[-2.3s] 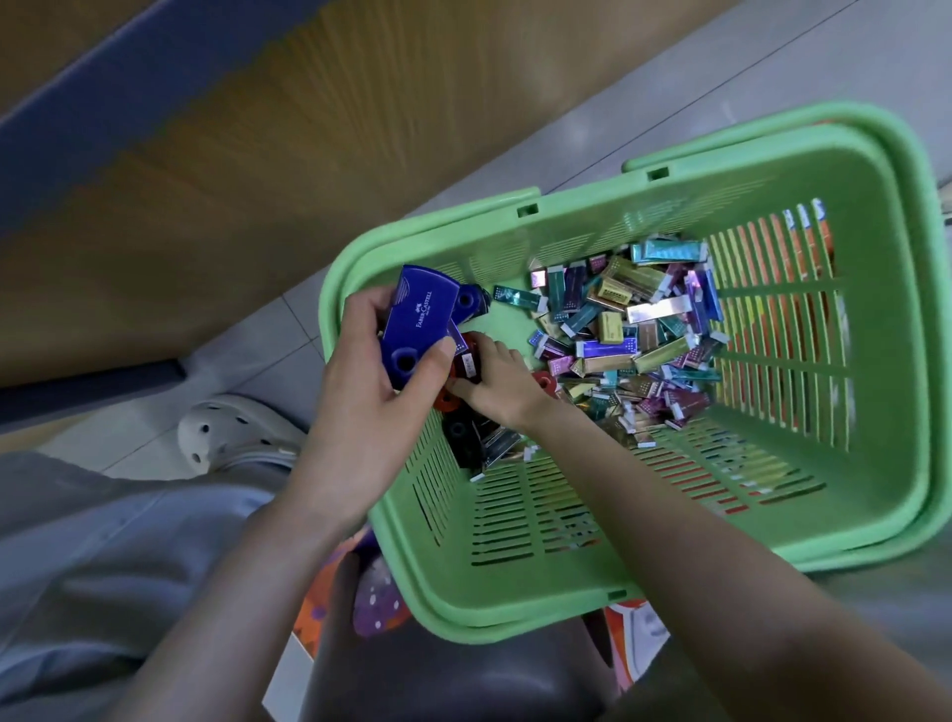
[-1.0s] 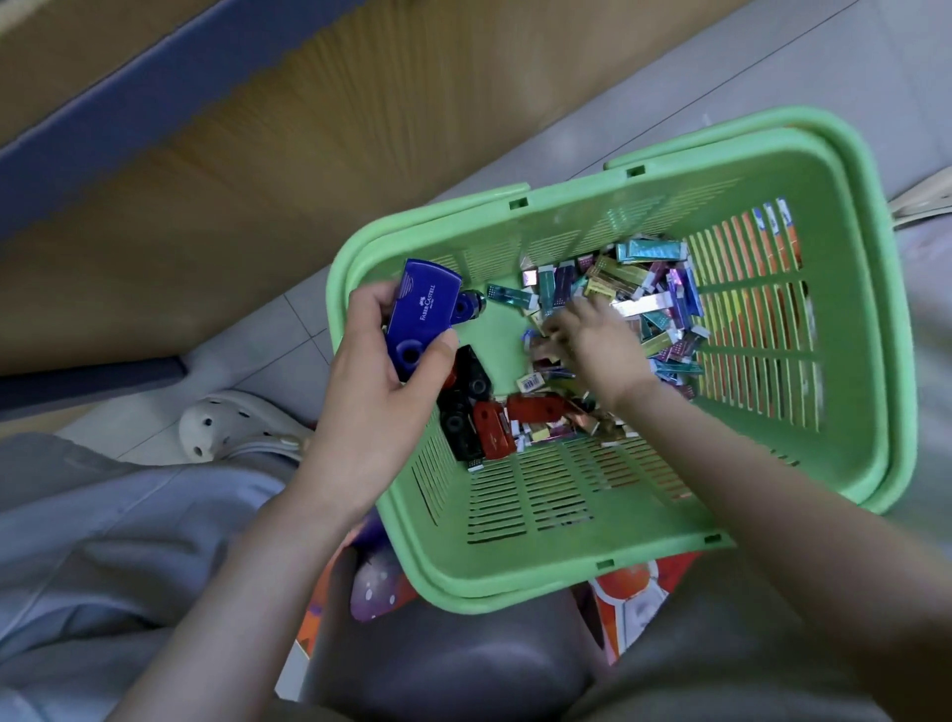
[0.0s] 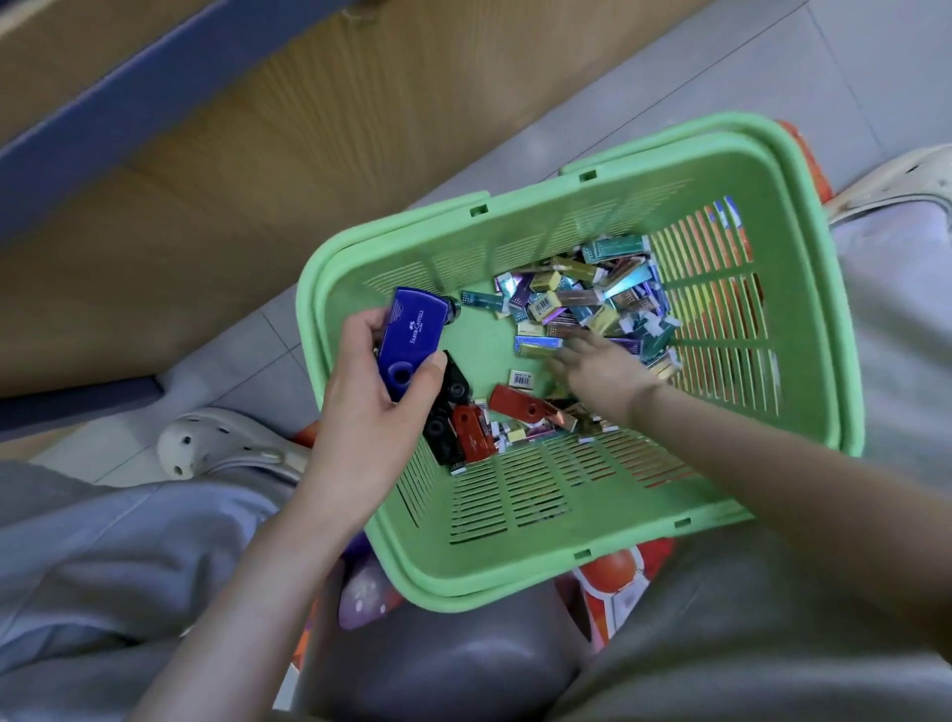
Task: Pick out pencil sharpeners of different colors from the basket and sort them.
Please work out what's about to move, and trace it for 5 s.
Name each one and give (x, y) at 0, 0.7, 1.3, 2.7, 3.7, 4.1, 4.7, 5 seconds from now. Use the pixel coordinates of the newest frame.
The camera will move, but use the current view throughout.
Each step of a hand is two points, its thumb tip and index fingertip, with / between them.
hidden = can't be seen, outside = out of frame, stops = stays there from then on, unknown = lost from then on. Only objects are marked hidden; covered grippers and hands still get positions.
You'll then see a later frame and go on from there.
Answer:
blue Faber-Castell sharpener: (411, 339) (389, 337) (382, 336) (224, 299) (280, 261) (286, 261) (294, 253) (298, 253)
blue sharpener with barcode: (431, 307) (431, 307) (431, 307) (431, 307) (424, 311) (405, 312) stops
dark blue sharpener: hidden hidden hidden (392, 338) (392, 338) (392, 338) (390, 332) (451, 306)
pinkish red sharpener: (521, 403) (482, 345) (453, 346) stops
red sharpener: (472, 432) (472, 432) (475, 396) hidden hidden hidden hidden hidden
dark red sharpener: (410, 375) (410, 375) (410, 375) (410, 375) (410, 375) (410, 375) (403, 384) (456, 372)
black sharpener with barcode: (452, 381) (452, 381) (452, 381) (474, 324) (464, 314) stops
left hand: (443, 346)/(418, 314) (422, 340)/(394, 319) (418, 341)/(386, 318) (259, 303)/(232, 288) (286, 261)/(255, 238) (289, 264)/(256, 240) (296, 258)/(259, 233) (298, 259)/(264, 231)
right hand: (581, 390)/(542, 360) (477, 358)/(500, 332) (474, 396)/(478, 372) (485, 336)/(498, 316) (431, 301)/(436, 295) (433, 353)/(448, 342) (381, 334)/(403, 351) (434, 327)/(445, 348)

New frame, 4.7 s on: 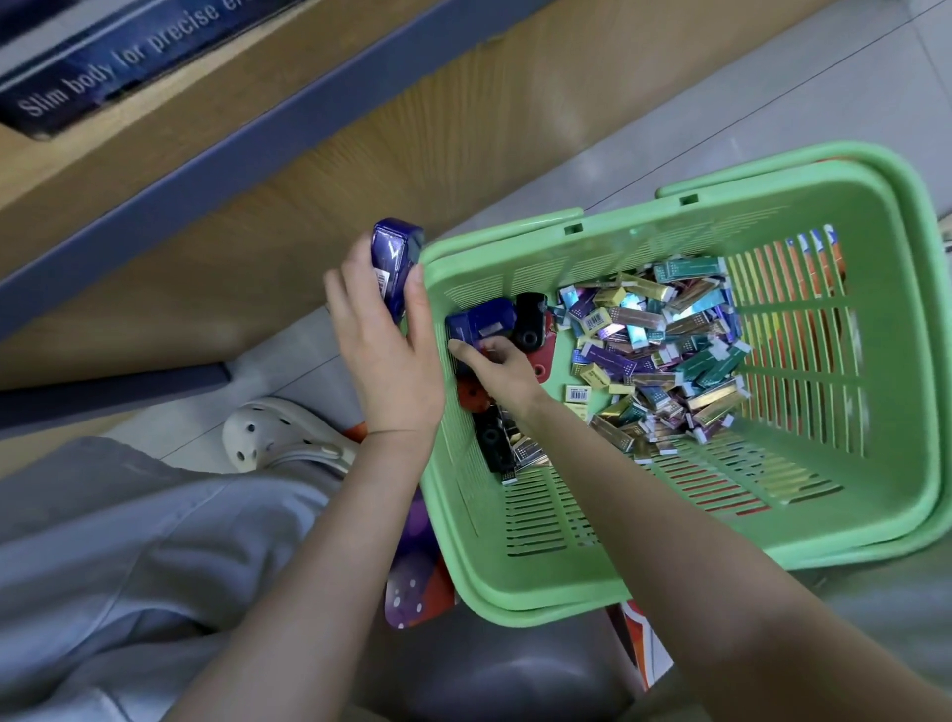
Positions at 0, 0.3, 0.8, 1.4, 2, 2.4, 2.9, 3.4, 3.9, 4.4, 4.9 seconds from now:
blue Faber-Castell sharpener: (394, 262) (399, 261) (400, 262) (405, 262) (402, 260) (367, 311) (362, 385) stops
dark blue sharpener: (461, 339) (527, 318) (597, 283) (605, 280) stops
dark red sharpener: (472, 392) (525, 384) (562, 318) stops
large black sharpener: (492, 439) (492, 439) (492, 439) (492, 439) (492, 439) (492, 439) (498, 437) (487, 352) stops
left hand: (398, 268)/(362, 240) (400, 268)/(368, 239) (402, 271)/(371, 239) (401, 269)/(371, 241) (404, 269)/(373, 237) (385, 311)/(365, 286) (374, 381)/(350, 365) stops
right hand: (450, 340)/(470, 358) (507, 338)/(515, 359) (612, 286)/(629, 283) (497, 404)/(487, 391) (521, 413)/(518, 401) (539, 422)/(532, 371) (491, 456)/(494, 406) (493, 420)/(491, 377) (501, 469)/(485, 420) (592, 379)/(584, 383) (545, 456)/(535, 398)

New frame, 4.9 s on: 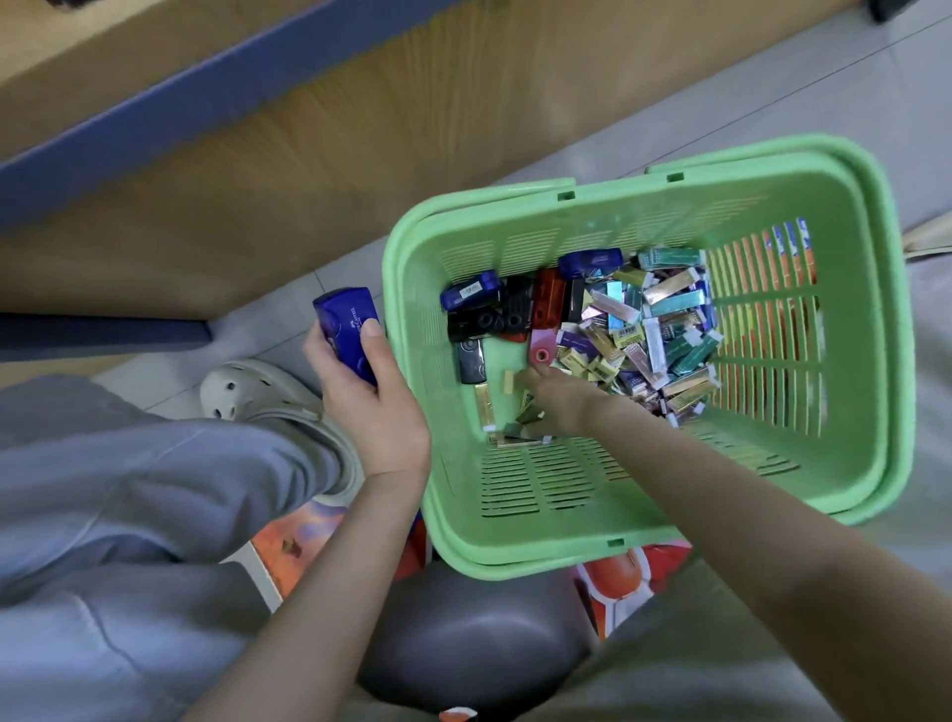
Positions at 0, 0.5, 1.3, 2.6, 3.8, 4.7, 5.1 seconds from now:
blue Faber-Castell sharpener: (348, 330) (399, 346) (549, 303) (527, 314) stops
left hand: (361, 326)/(340, 311) (411, 341)/(392, 314) (570, 297)/(555, 249) (389, 310)/(378, 267) (419, 318)/(432, 267) (581, 374)/(563, 364) (716, 375)/(704, 342)
right hand: (523, 431)/(516, 376) (521, 433)/(515, 407) (630, 368)/(630, 306) (576, 396)/(587, 409) (519, 438)/(510, 438) (656, 351)/(658, 299) (709, 359)/(690, 294)

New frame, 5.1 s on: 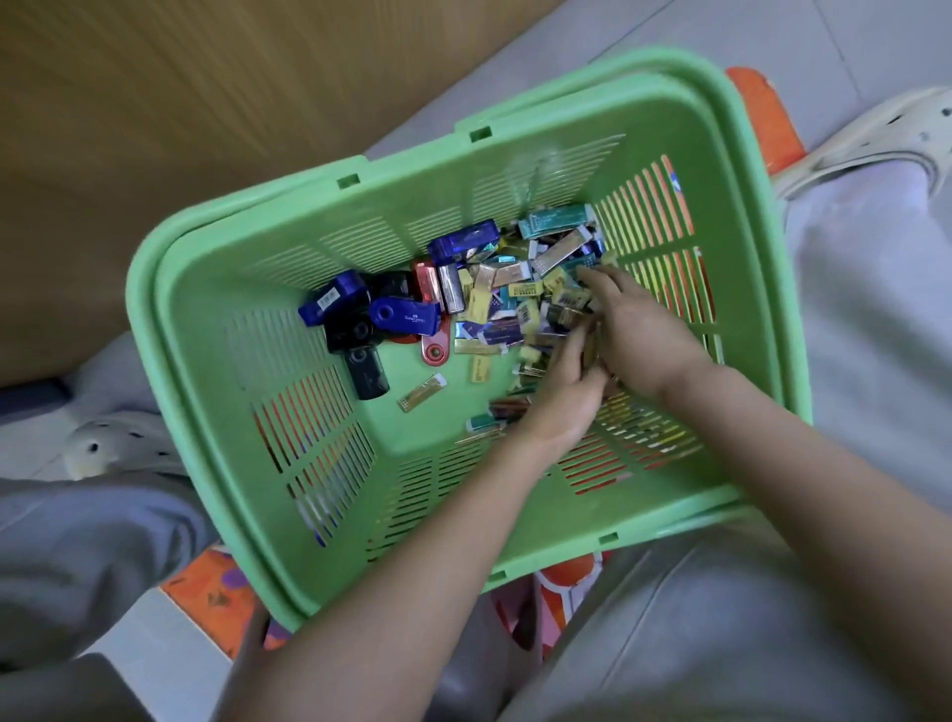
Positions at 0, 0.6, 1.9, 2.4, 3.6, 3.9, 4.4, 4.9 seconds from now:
blue Faber-Castell sharpener: (405, 316) (405, 316) (400, 309) (363, 416) (351, 437) stops
blue sharpener with barcode: (332, 299) (332, 299) (295, 309) (104, 290) (133, 266) stops
dark blue sharpener: (463, 241) (463, 241) (463, 241) (463, 241) (463, 241) (463, 241) (441, 262) (342, 391)
dark red sharpener: (427, 283) (427, 283) (427, 283) (427, 283) (422, 395) (415, 412) stops
black sharpener with barcode: (390, 286) (390, 286) (390, 286) (390, 286) (387, 392) (398, 376) stops
small black sharpener: (451, 287) (451, 287) (451, 287) (451, 287) (424, 392) (417, 399) (402, 414) (402, 414)
left hand: (611, 352)/(601, 313) (494, 368)/(480, 371) (314, 296)/(286, 288) (106, 293)/(61, 254) (125, 280)/(80, 225) (124, 279)/(80, 221) (123, 274)/(74, 219) (119, 275)/(78, 227)
right hand: (607, 333)/(577, 262) (577, 338)/(537, 273) (400, 319)/(455, 277) (385, 415)/(393, 402) (418, 413)/(441, 387) (403, 416)/(430, 371) (487, 271)/(474, 240) (351, 399)/(375, 370)

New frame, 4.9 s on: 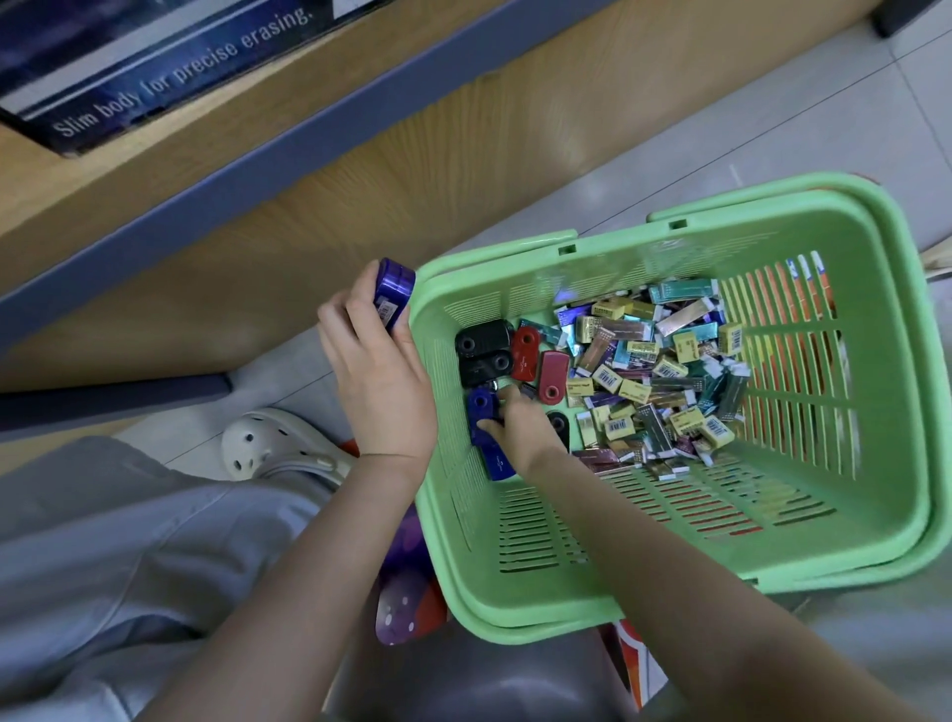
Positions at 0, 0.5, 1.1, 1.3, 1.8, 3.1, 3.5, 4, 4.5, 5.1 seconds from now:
right hand: (479, 424)/(497, 401) (610, 360)/(583, 314) (570, 347)/(540, 314) (563, 357)/(552, 332) (633, 361)/(596, 312) (615, 466)/(575, 457) (667, 460)/(616, 450) (596, 412)/(563, 363) (614, 395)/(576, 380) (672, 358)/(649, 321)

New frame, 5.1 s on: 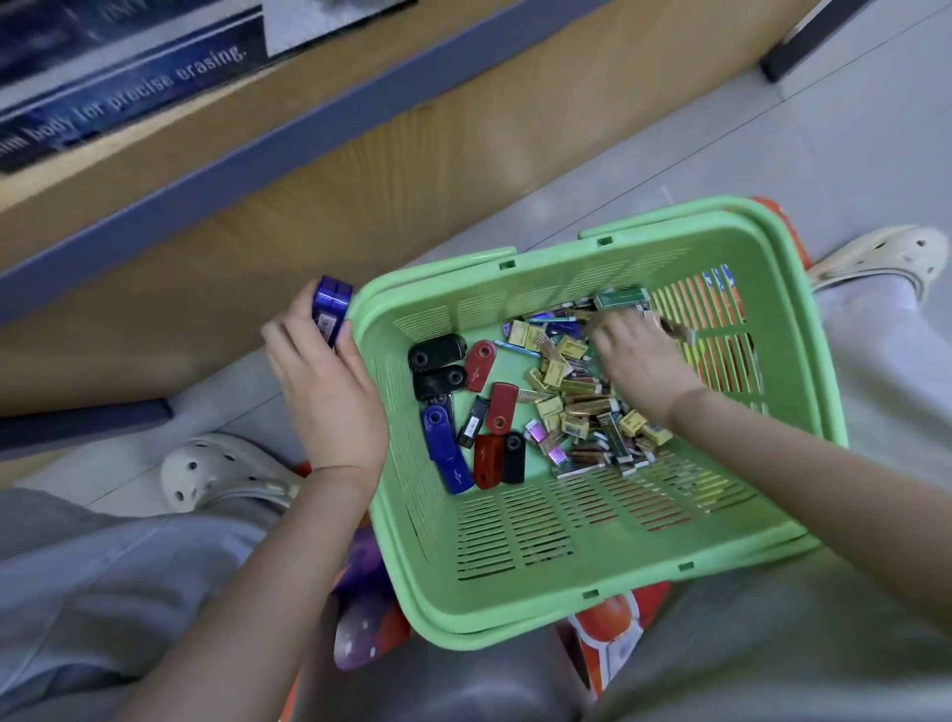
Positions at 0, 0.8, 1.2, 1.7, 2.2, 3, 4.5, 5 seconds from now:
blue sharpener with barcode: (330, 308) (461, 361) (493, 383) (519, 369) (522, 377) (537, 368) (351, 311) (367, 309)
large black sharpener: (436, 353) (436, 353) (436, 353) (436, 353) (436, 353) (436, 353) (440, 383) (428, 366)
left hand: (335, 319)/(308, 288) (459, 372)/(451, 314) (495, 387)/(480, 366) (537, 386)/(504, 331) (531, 382)/(509, 364) (547, 371)/(546, 326) (328, 317)/(309, 269) (352, 302)/(332, 263)
right hand: (611, 364)/(589, 330) (550, 433)/(531, 415) (598, 370)/(599, 358) (659, 402)/(641, 361) (652, 397)/(641, 366) (600, 388)/(562, 356) (443, 405)/(455, 379) (420, 383)/(458, 355)

